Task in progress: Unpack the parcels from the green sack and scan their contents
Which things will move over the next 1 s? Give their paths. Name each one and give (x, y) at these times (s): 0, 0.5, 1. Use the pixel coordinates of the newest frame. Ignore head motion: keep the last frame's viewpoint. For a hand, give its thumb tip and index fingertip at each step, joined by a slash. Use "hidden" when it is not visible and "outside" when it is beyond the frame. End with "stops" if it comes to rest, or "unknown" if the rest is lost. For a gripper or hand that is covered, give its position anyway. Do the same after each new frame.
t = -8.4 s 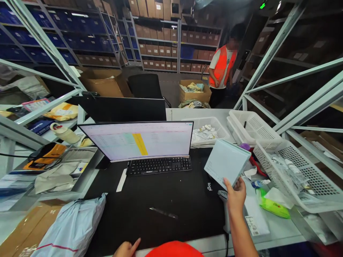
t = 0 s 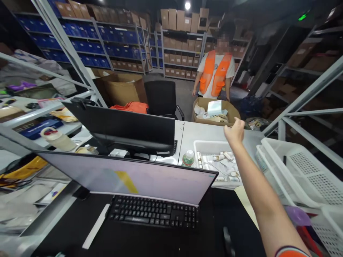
light blue flat box: (214, 108) (206, 119) (206, 119)
right hand: (228, 126)/(236, 117) (232, 214)/(233, 205) outside

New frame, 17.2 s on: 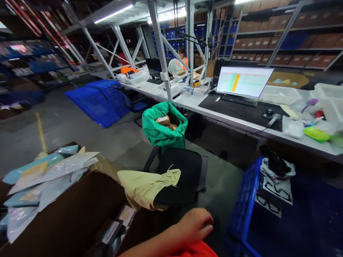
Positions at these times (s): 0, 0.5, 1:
left hand: (212, 230)/(214, 227) (233, 169)/(231, 169) (225, 142)/(224, 142)

